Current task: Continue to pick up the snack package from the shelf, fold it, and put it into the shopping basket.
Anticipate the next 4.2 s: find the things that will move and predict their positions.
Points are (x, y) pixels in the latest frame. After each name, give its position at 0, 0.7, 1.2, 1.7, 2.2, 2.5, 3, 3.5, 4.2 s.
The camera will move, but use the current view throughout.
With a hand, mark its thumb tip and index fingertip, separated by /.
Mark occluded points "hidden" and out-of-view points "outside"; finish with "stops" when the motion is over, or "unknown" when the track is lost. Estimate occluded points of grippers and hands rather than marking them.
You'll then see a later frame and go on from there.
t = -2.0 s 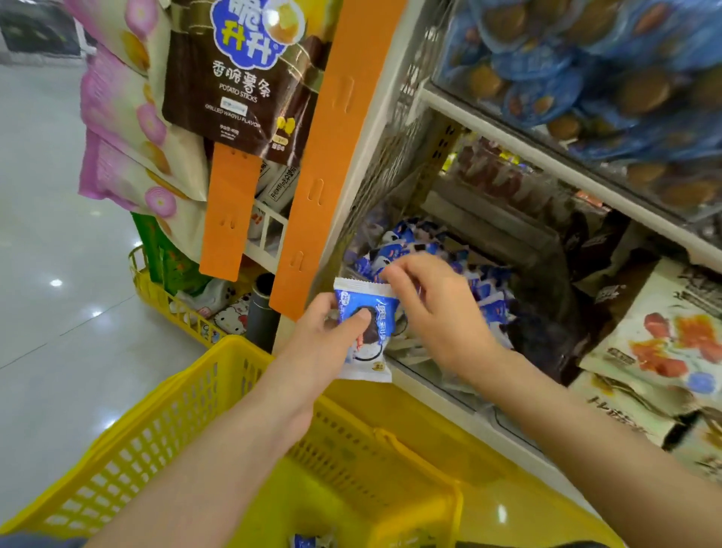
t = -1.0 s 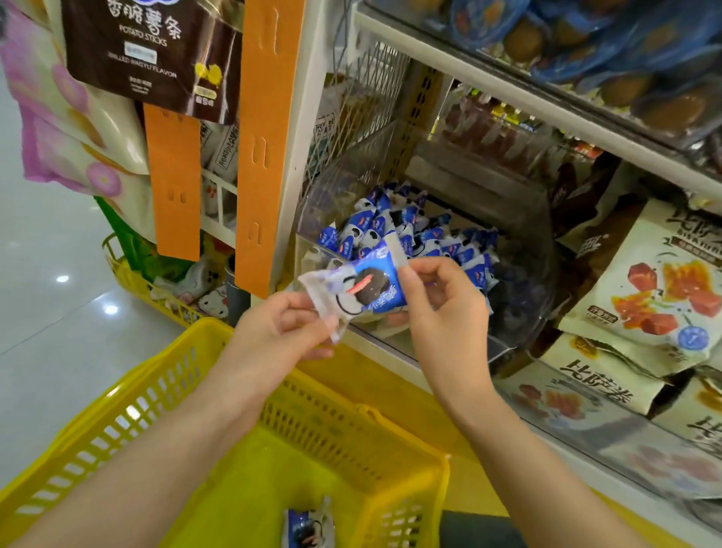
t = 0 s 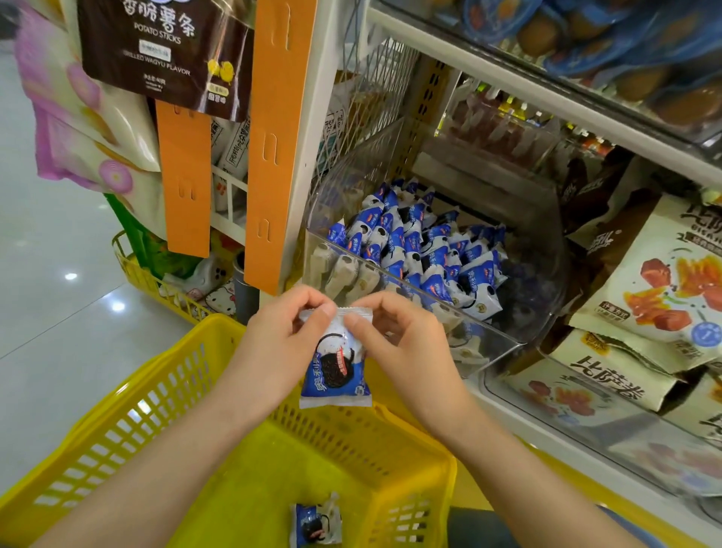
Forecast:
blue and white Oreo packet: (336, 359) (319, 306) (338, 318) (342, 328) (332, 338) (324, 318) (347, 315) (351, 260) (346, 233)
left hand: (332, 300)/(337, 316) (301, 274)/(342, 305) (325, 301)/(339, 298) (342, 307)/(342, 294) (321, 308)/(339, 299) (306, 295)/(329, 295) (352, 294)/(364, 289) (357, 259)/(359, 242) (350, 228)/(346, 214)
right hand: (345, 315)/(341, 319) (345, 322)/(341, 319) (358, 302)/(348, 287) (339, 316)/(341, 318) (332, 318)/(343, 319) (332, 312)/(334, 302) (357, 293)/(345, 294) (442, 195)/(432, 194) (419, 232)/(435, 242)

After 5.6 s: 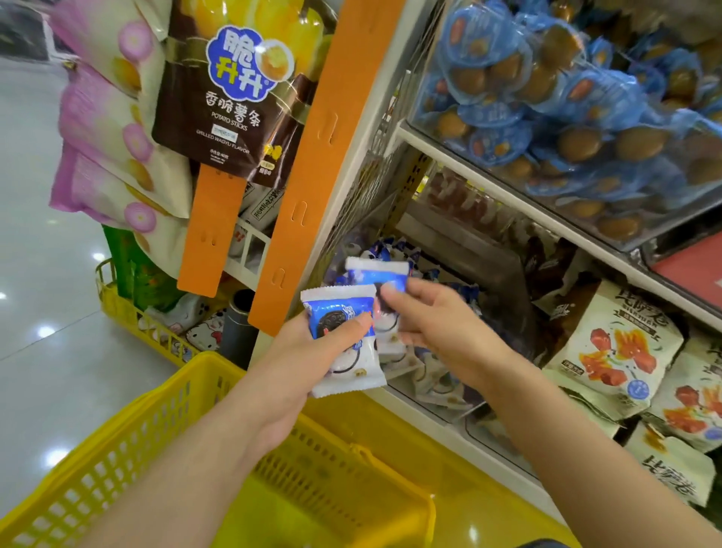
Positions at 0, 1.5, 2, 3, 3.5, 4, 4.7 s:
blue and white Oreo packet: (343, 339) (408, 268) hidden hidden hidden hidden hidden
blue and white Oreo packet: (378, 292) (336, 322) (353, 350) (346, 386) (345, 344) (347, 381) (360, 354)
left hand: (377, 322)/(375, 312) (350, 299)/(343, 296) (362, 337)/(360, 315) (357, 349)/(355, 351) (324, 315)/(335, 325) (348, 342)/(348, 357) (329, 339)/(326, 350)
right hand: (378, 286)/(367, 299) (401, 266)/(413, 279) (395, 290)/(385, 282) (364, 353)/(362, 351) (346, 378)/(360, 336) (358, 355)/(353, 356) (380, 342)/(378, 341)

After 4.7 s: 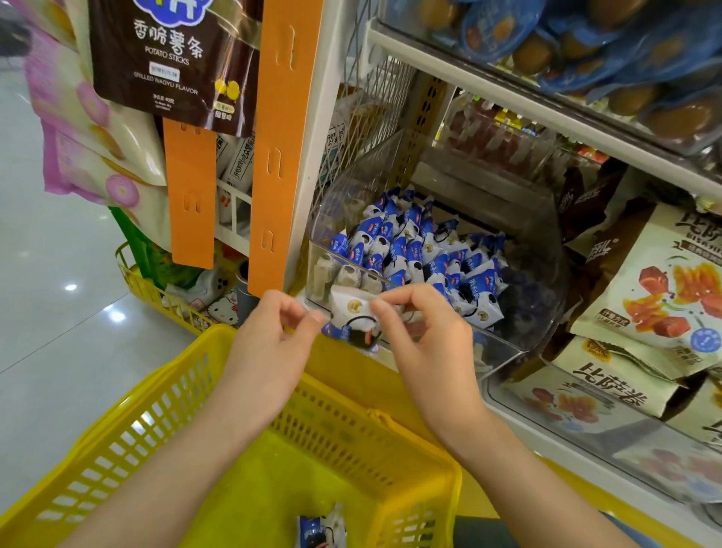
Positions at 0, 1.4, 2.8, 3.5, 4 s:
blue and white Oreo packet: (352, 316) (344, 331) (343, 329) (335, 318) (346, 261)
left hand: (319, 303)/(316, 315) (335, 322)/(330, 312) (332, 324)/(352, 308) (340, 312)/(344, 290) (344, 262)/(357, 251)
right hand: (372, 302)/(369, 301) (336, 330)/(345, 326) (347, 314)/(323, 308) (321, 339)/(334, 291) (417, 216)/(401, 212)

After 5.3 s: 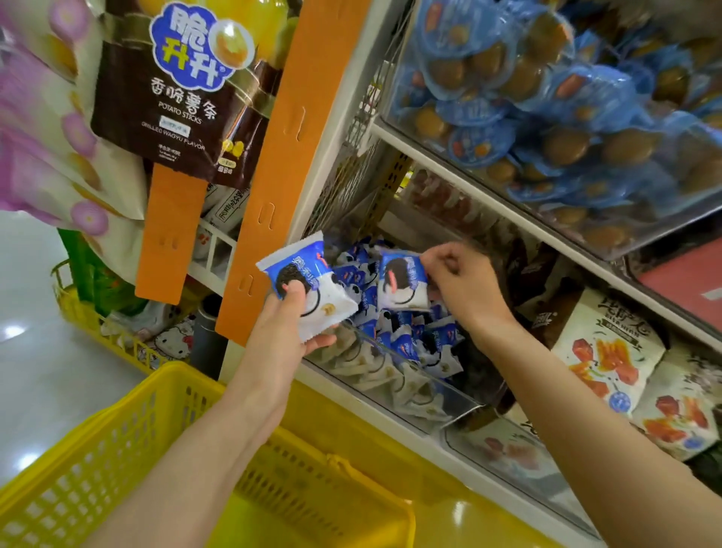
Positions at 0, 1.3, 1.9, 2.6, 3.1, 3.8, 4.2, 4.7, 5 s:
blue and white Oreo packet: (308, 287) (434, 270) (415, 297) hidden hidden hidden hidden hidden hidden
blue and white Oreo packet: (402, 280) (310, 324) (325, 315) (328, 328) (330, 381) (311, 418) (326, 368) (299, 389) (308, 426)
left hand: (302, 277)/(320, 272) (312, 301)/(293, 284) (329, 296)/(313, 281) (326, 307)/(310, 287) (336, 375)/(331, 348) (317, 368)/(327, 384) (314, 352)/(300, 345) (290, 349)/(300, 363) (316, 369)/(314, 383)
right hand: (424, 254)/(419, 259) (440, 264)/(439, 278) (407, 300)/(420, 305) (392, 264)/(393, 279) (354, 341)/(342, 359) (321, 386)/(327, 387) (354, 365)/(364, 364) (312, 410)/(322, 366) (313, 396)/(312, 395)

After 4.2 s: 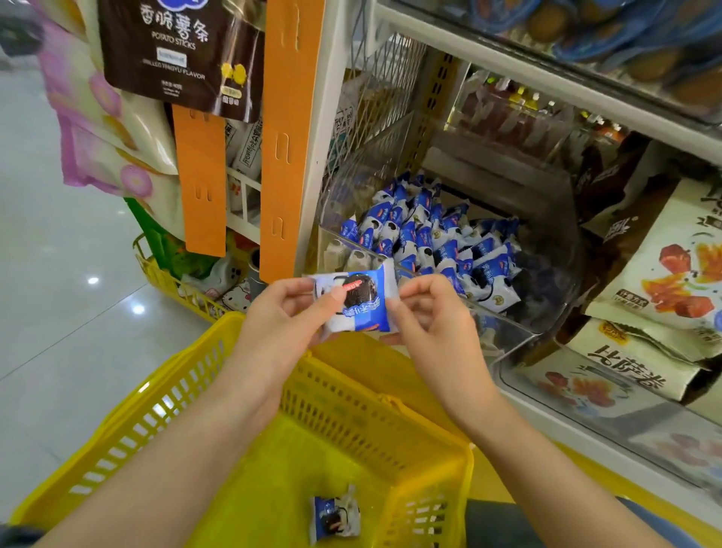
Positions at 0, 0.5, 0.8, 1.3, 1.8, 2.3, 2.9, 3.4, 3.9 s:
blue and white Oreo packet: (355, 299) (330, 321) (340, 354) (343, 355) (336, 304) (355, 324) (353, 328) (350, 333) (345, 339)
left hand: (341, 283)/(329, 279) (318, 282)/(328, 295) (344, 300)/(343, 314) (347, 297)/(355, 315) (312, 275)/(354, 313) (342, 305)/(365, 314) (363, 324)/(354, 293) (350, 320)/(351, 306) (331, 308)/(346, 300)
right hand: (386, 296)/(395, 293) (344, 341)/(353, 299) (344, 326)/(341, 325) (352, 316)/(354, 323) (356, 318)/(353, 313) (366, 299)/(358, 307) (365, 310)/(356, 317) (350, 324)/(348, 321) (334, 331)/(340, 314)

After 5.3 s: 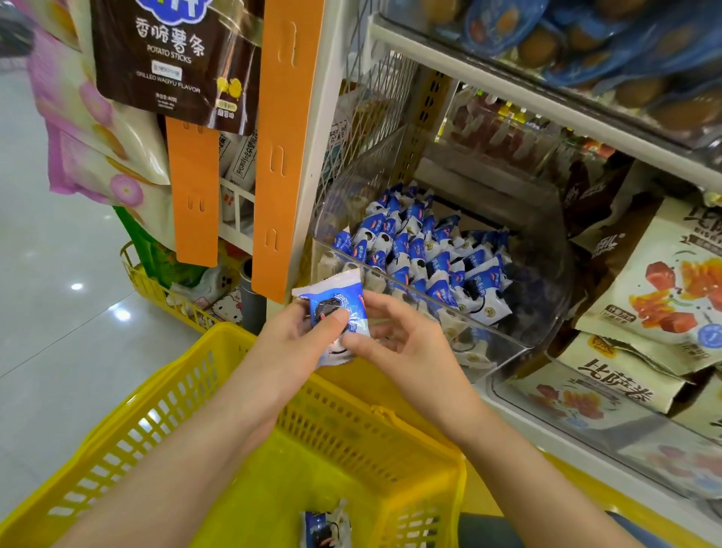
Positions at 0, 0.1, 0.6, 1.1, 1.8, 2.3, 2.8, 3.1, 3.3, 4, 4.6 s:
blue and white Oreo packet: (335, 316) (340, 313) (369, 262) (366, 235) (346, 240) (367, 285) (473, 197) (477, 241) (468, 245) hidden hidden
blue and white Oreo packet: hidden hidden hidden hidden (426, 226) (389, 349) (369, 266) (355, 259) (354, 249) (363, 269) (350, 338)
left hand: (347, 308)/(355, 300) (345, 301)/(355, 294) (371, 252)/(377, 243) (372, 223)/(368, 219) (332, 222)/(359, 223) (357, 256)/(398, 268) (374, 262)/(378, 249) (364, 251)/(355, 236) (365, 241)/(355, 230) (370, 252)/(362, 238) (369, 314)/(369, 294)
right hand: (337, 338)/(347, 286) (354, 324)/(356, 292) (449, 222)/(450, 214) (456, 250)/(470, 260) (444, 193)/(446, 196) (362, 249)/(389, 292) (487, 170)/(487, 193) (489, 215)/(493, 228) (465, 236)/(477, 245) (435, 191)/(434, 207) (362, 293)/(356, 303)

